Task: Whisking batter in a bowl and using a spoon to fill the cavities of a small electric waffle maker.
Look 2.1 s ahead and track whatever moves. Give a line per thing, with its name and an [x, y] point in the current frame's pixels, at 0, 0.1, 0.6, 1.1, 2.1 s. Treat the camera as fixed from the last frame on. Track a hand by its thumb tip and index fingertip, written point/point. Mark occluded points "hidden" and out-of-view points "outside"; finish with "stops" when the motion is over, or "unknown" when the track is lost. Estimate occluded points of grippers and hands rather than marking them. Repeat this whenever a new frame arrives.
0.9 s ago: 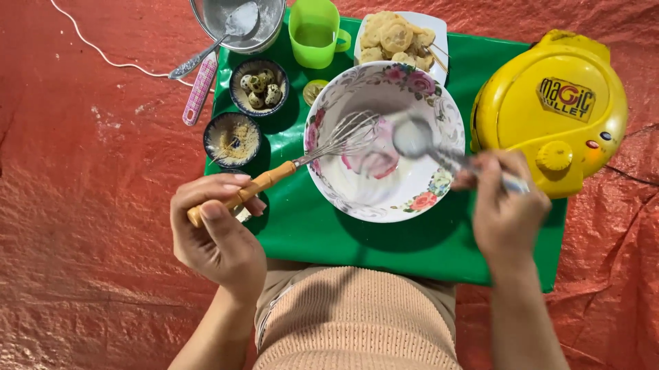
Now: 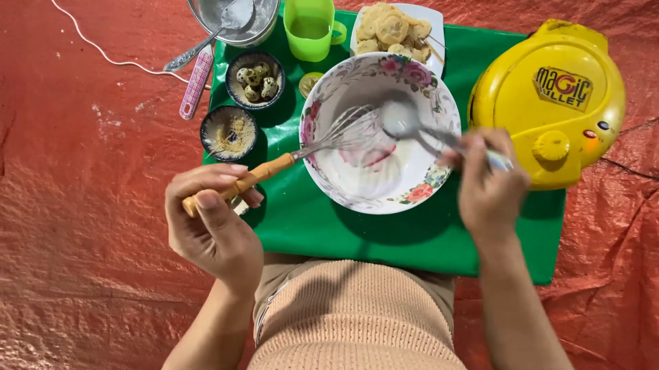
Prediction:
metal spoon: [443, 138] [442, 181] [417, 187] [427, 151] [420, 171]
right hand: [471, 141]/[462, 143] [472, 179]/[462, 184] [446, 183]/[436, 184] [449, 158]/[442, 157] [455, 175]/[446, 171]

